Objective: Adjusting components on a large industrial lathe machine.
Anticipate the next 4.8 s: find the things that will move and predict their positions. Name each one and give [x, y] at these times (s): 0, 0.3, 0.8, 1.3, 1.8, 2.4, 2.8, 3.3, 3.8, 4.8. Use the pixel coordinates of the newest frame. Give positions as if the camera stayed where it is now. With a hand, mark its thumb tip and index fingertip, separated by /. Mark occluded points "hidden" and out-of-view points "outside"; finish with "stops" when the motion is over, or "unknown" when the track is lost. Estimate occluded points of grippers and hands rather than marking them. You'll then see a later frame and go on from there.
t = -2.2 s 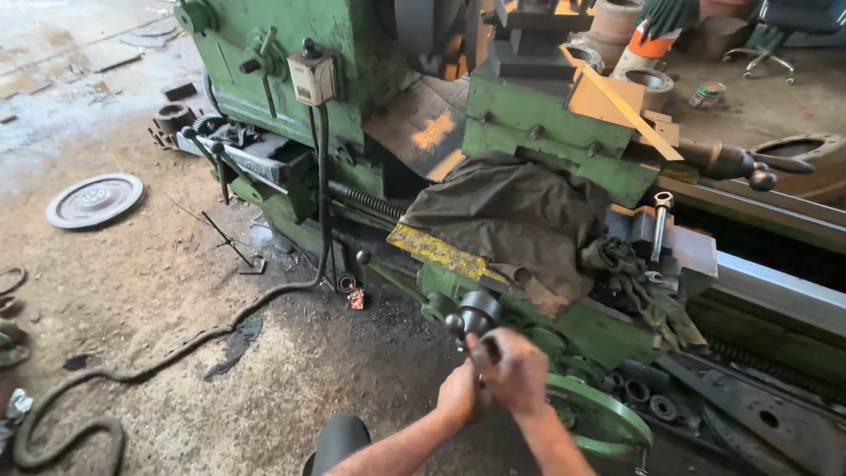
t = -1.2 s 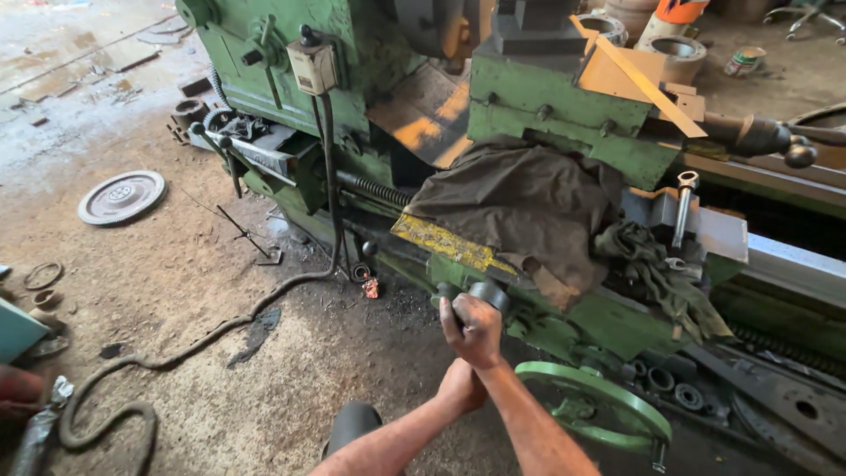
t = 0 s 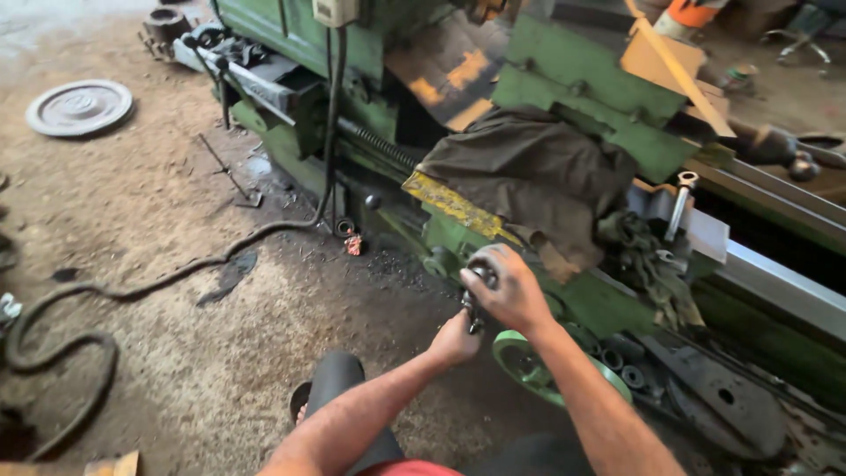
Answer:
steel ball crank handle: [476, 299] [469, 298] [463, 301] [465, 303] [462, 304] [465, 317] [465, 316] [466, 304] [455, 310] [462, 311]
left hand: [481, 328]/[474, 317] [478, 331]/[478, 316] [472, 332]/[469, 321] [478, 330]/[477, 320] [473, 326]/[474, 317] [478, 328]/[477, 325] [449, 284]/[483, 312] [465, 295]/[475, 298] [457, 314]/[465, 311] [462, 305]/[476, 315]
right hand: [465, 275]/[474, 265] [448, 280]/[453, 274] [469, 260]/[461, 291] [456, 262]/[460, 286] [458, 265]/[459, 278] [456, 272]/[459, 289] [456, 289]/[493, 308] [445, 268]/[461, 276] [449, 260]/[461, 278] [452, 268]/[461, 284]

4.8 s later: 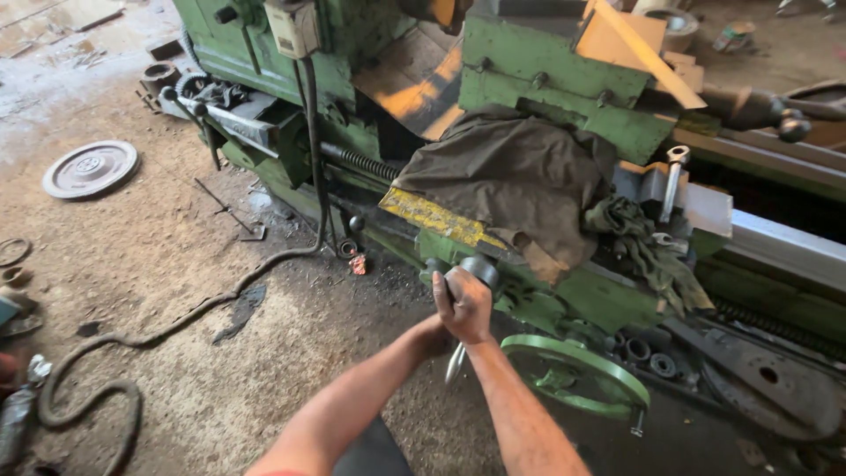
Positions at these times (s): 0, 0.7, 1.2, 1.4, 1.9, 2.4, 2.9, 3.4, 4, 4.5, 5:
left hand: [465, 311]/[482, 319] [454, 297]/[484, 322] [454, 300]/[478, 323] [455, 299]/[477, 321] [457, 302]/[480, 325] [456, 298]/[478, 325] [454, 297]/[474, 321] [461, 302]/[474, 329] [480, 298]/[486, 304] [473, 291]/[477, 297] [445, 276]/[447, 270]
right hand: [436, 275]/[449, 291] [441, 274]/[462, 291] [453, 284]/[458, 298] [455, 285]/[462, 300] [460, 285]/[465, 301] [461, 285]/[465, 300] [463, 284]/[462, 296] [460, 294]/[461, 306] [467, 290]/[467, 298] [464, 287]/[463, 295] [464, 282]/[459, 295]

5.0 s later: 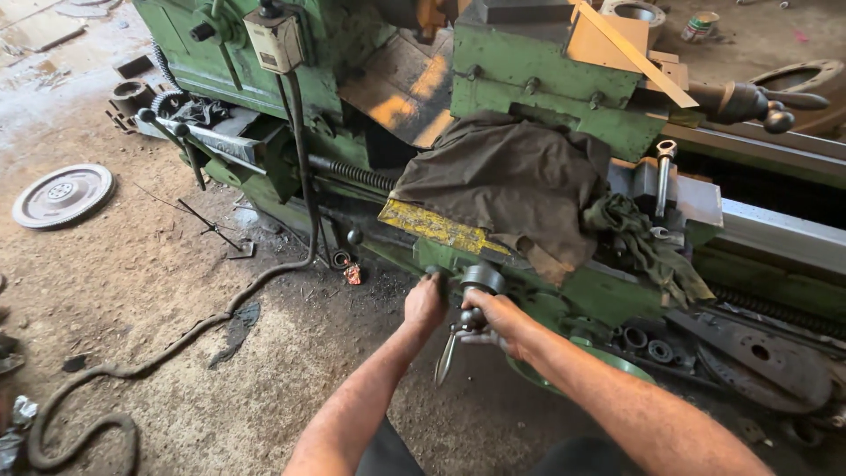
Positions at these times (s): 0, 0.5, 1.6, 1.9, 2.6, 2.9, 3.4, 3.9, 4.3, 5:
steel ball crank handle: [467, 323] [466, 322] [460, 321] [461, 320] [465, 319] [462, 319] [472, 319] [481, 319] [486, 311] [490, 321]
left hand: [445, 287]/[445, 281] [450, 262]/[433, 272] [467, 346]/[456, 315] [460, 341]/[455, 315] [464, 335]/[460, 321] [466, 337]/[458, 321] [468, 340]/[463, 325] [474, 338]/[469, 330] [474, 335]/[467, 321] [486, 315]/[485, 312]
right hand: [468, 295]/[464, 308] [466, 297]/[464, 308] [458, 301]/[460, 313] [461, 297]/[458, 306] [463, 299]/[464, 311] [462, 300]/[464, 311] [470, 298]/[468, 311] [475, 298]/[474, 316] [482, 296]/[476, 312] [488, 302]/[486, 317]

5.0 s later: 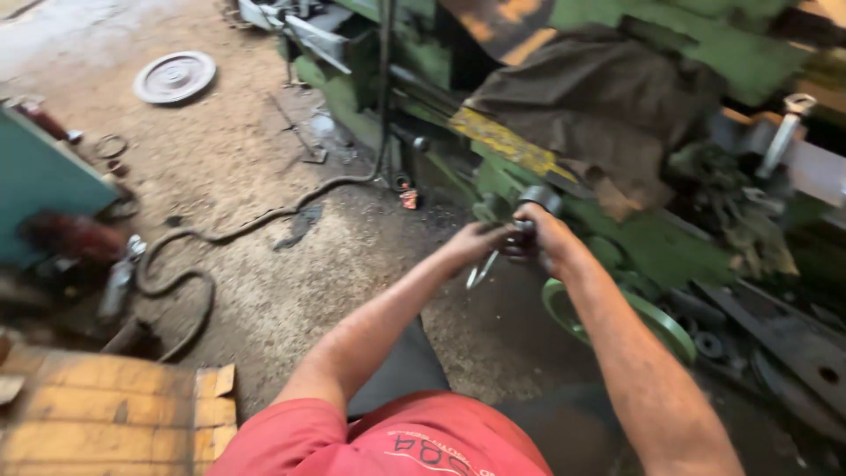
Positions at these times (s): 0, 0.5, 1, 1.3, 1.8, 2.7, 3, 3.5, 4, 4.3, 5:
left hand: [510, 229]/[511, 230] [501, 257]/[500, 228] [486, 276]/[495, 229] [486, 274]/[493, 228] [483, 270]/[494, 228] stops
right hand: [514, 213]/[510, 229] [518, 204]/[513, 220] [519, 206]/[509, 227] [518, 205]/[509, 227] [520, 205]/[507, 229] [523, 204]/[507, 229] [527, 203]/[507, 227] [541, 215]/[517, 228] [530, 321]/[522, 322] [539, 311]/[542, 312] [512, 239]/[525, 209]

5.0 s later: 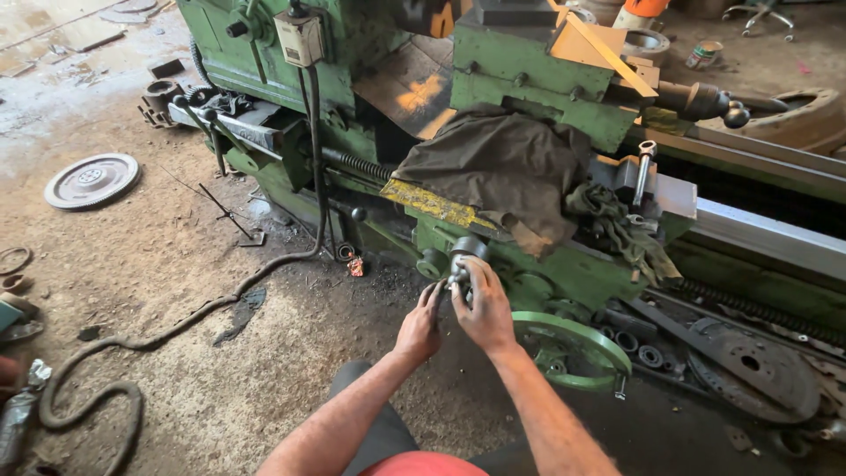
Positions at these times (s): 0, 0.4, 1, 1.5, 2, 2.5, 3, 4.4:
right hand: [454, 289]/[461, 261] [457, 291]/[467, 260] [460, 293]/[471, 260] [460, 294]/[471, 261] [460, 300]/[469, 264] [468, 383]/[475, 367] [518, 405]/[511, 397] [491, 301]/[479, 306]

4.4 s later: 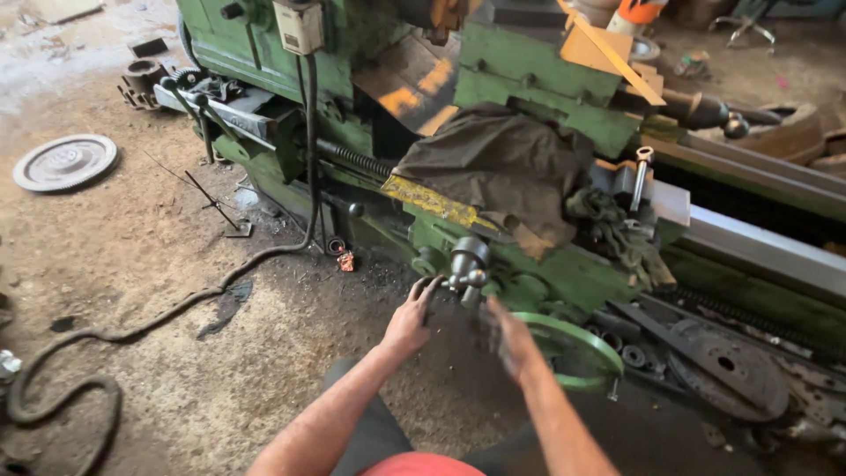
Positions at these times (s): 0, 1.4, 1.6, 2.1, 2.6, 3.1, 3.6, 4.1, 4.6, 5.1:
left hand: [425, 320]/[439, 275] [422, 312]/[432, 273] [425, 311]/[431, 271] [438, 284]/[429, 296] [434, 281]/[421, 294] [432, 281]/[420, 295] [432, 279]/[422, 293] [433, 278]/[421, 292] [431, 279]/[425, 295] [445, 287]/[432, 272]
right hand: [492, 299]/[478, 304] [464, 268]/[455, 275] stops

